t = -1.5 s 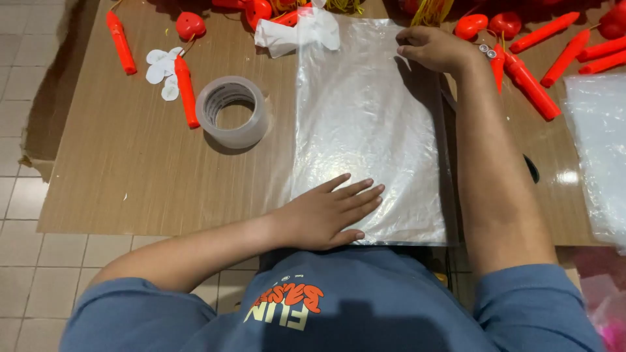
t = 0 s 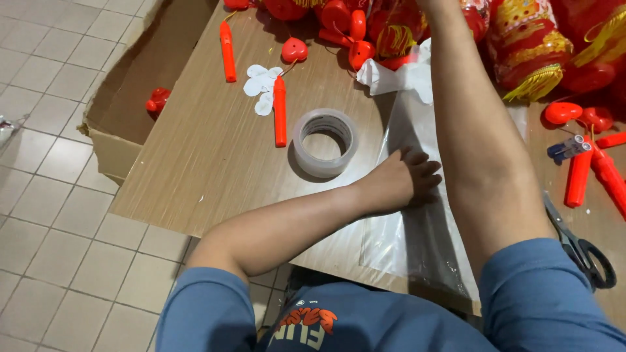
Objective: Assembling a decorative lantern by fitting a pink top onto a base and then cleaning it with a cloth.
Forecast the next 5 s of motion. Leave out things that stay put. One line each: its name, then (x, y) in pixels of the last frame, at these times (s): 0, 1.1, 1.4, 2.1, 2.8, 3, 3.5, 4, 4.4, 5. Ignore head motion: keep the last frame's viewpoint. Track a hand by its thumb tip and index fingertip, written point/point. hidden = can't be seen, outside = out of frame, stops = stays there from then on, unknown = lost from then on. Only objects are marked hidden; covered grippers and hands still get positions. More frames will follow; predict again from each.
red lantern with pink top and yellow tassel: hidden (436, 24) (424, 39) (435, 47) stops
red tube lantern handle: hidden (372, 117) (370, 106) (386, 123) (384, 127) (389, 119) (382, 122) (382, 125) (389, 119) (385, 127)
left hand: (435, 198)/(438, 179) (381, 118)/(378, 110) (375, 116)/(376, 116) (387, 141)/(381, 127) (388, 150)/(380, 111) (384, 133)/(380, 118) (385, 133)/(385, 114) (377, 114)/(382, 125) (375, 116)/(374, 132) (383, 120)/(384, 140)
right hand: (421, 18)/(428, 5) (466, 4)/outside (454, 31)/(459, 24) (387, 105)/(405, 141) (400, 96)/(410, 139) (406, 89)/(418, 124) (408, 89)/(420, 125) (406, 91)/(408, 129) (413, 90)/(412, 124) (412, 87)/(414, 126)

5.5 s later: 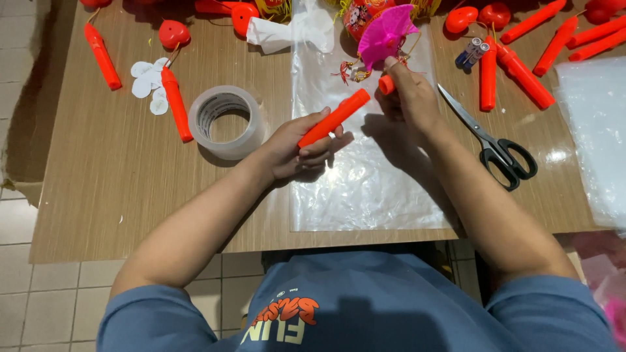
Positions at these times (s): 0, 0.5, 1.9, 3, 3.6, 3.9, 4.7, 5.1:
red tube lantern handle: (334, 118) (332, 106) (354, 122) (348, 116) (391, 89) (384, 94) (365, 106) (361, 105)
blue AA battery: (468, 52) (468, 52) (382, 93) hidden hidden hidden hidden hidden
blue AA battery: (475, 57) (475, 57) (412, 111) (366, 88) (412, 52) (398, 56) (346, 94) (341, 97)
left hand: (327, 109)/(340, 135) (329, 107)/(333, 107) (354, 141)/(356, 128) (348, 130)/(352, 117) (348, 120)/(351, 100) (360, 135)/(365, 122) (321, 91)/(329, 94) (331, 99)/(327, 90)
right hand: (388, 62)/(394, 96) (402, 70)/(422, 90) (380, 87)/(385, 80) (378, 76)/(375, 66) (388, 66)/(381, 67) (379, 69)/(378, 75) (346, 116)/(346, 102) (352, 121)/(348, 97)

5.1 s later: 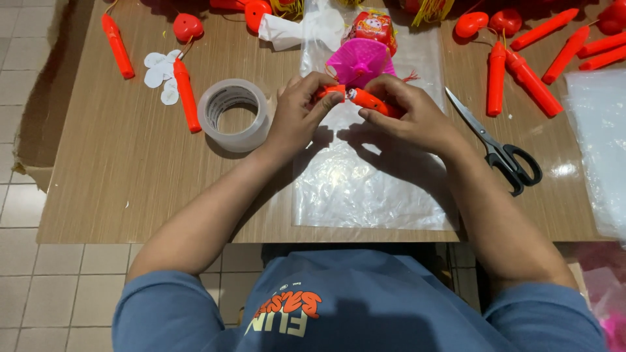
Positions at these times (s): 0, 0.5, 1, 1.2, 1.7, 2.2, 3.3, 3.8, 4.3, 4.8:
red tube lantern handle: (372, 103) (366, 115) (355, 120) (359, 117) (362, 116) (354, 116) (355, 106) stops
left hand: (343, 95)/(339, 86) (348, 105)/(339, 108) (337, 98)/(331, 119) (338, 98)/(339, 107) (344, 101)/(338, 117) (352, 123)/(350, 104) (347, 112)/(348, 94) (346, 106)/(346, 97) (340, 101)/(340, 98) (341, 100)/(342, 95)
right hand: (362, 118)/(359, 95) (359, 125)/(353, 103) (353, 130)/(346, 113) (351, 129)/(348, 107) (355, 127)/(350, 106) (355, 124)/(348, 120) (373, 111)/(370, 101) (368, 117)/(367, 105) (371, 111)/(365, 106) (367, 108)/(362, 107)

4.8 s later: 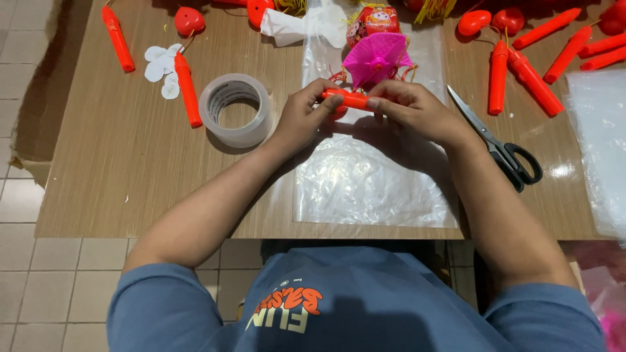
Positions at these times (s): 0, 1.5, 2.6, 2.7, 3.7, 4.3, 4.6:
red lantern with pink top and yellow tassel: (375, 48) (375, 48) (354, 81) (350, 94) (346, 113) (342, 113) (354, 109)
red tube lantern handle: (356, 101) (370, 102) (413, 70) (416, 70) (443, 37) (405, 49) (410, 45)
left hand: (344, 96)/(345, 91) (337, 93)/(319, 59) (330, 113)/(325, 71) (346, 122)/(319, 65) (326, 84)/(352, 81) (322, 82)/(356, 88) (338, 108)/(360, 100)
right hand: (370, 104)/(365, 104) (370, 96)/(356, 102) (424, 70)/(404, 70) (429, 71)/(403, 71) (459, 17)/(430, 35) (410, 46)/(401, 56) (416, 44)/(406, 56)

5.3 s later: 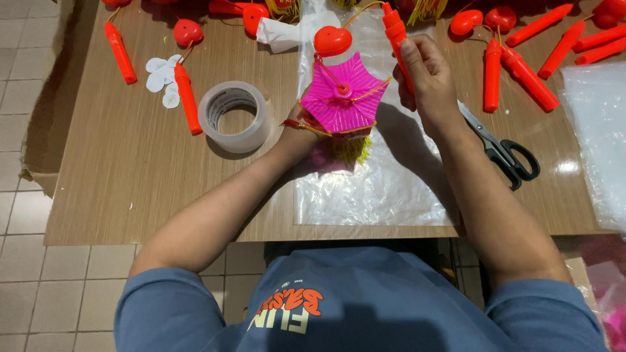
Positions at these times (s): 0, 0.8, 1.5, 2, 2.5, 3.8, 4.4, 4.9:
red lantern with pink top and yellow tassel: (343, 102) (330, 86) (314, 73) (329, 98) (344, 97) (337, 96) (342, 98) (346, 95)
red tube lantern handle: (401, 51) (418, 41) (451, 35) (430, 37) (410, 49) (396, 48) (397, 48) (403, 46)
left hand: (348, 114)/(344, 89) (358, 132)/(338, 89) (326, 96)/(294, 59) (300, 78)/(328, 74) (310, 77)/(345, 80) (311, 82)/(330, 78) (328, 103)/(327, 87) (347, 127)/(324, 74)
right hand: (404, 43)/(399, 55) (424, 32)/(415, 47) (463, 23)/(447, 34) (438, 29)/(425, 50) (414, 39)/(409, 58) (397, 53)/(393, 56) (398, 54)/(394, 57) (407, 50)/(400, 51)

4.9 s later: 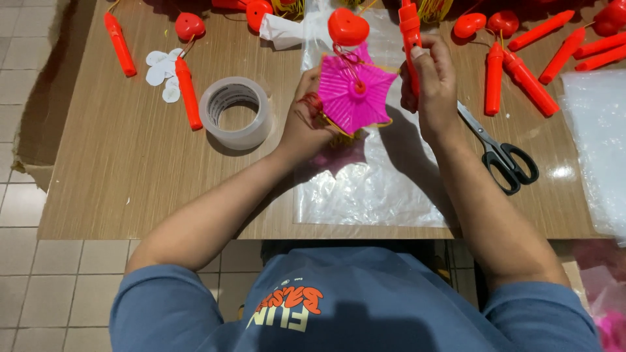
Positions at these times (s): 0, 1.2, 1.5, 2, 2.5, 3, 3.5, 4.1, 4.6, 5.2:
red lantern with pink top and yellow tassel: (352, 94) (340, 85) (336, 82) (348, 77) (347, 61) stops
red tube lantern handle: (412, 47) (413, 46) (408, 48) (395, 55) (356, 92) (357, 98) (357, 104) (353, 101) (357, 106) (359, 105)
left hand: (352, 127)/(331, 72) (344, 115)/(353, 85) (349, 116)/(336, 72) (337, 108)/(328, 66) (329, 104)/(315, 77) (344, 108)/(342, 78) (343, 107)/(342, 87) (345, 102)/(339, 91) (347, 114)/(344, 91) (343, 104)/(327, 107)
right hand: (416, 51)/(408, 51) (379, 123)/(364, 107) (410, 53)/(405, 55) (398, 63)/(393, 62) (353, 110)/(352, 97) (353, 104)/(351, 101) (361, 116)/(345, 101) (363, 115)/(351, 92) (365, 111)/(350, 111) (357, 119)/(351, 95)

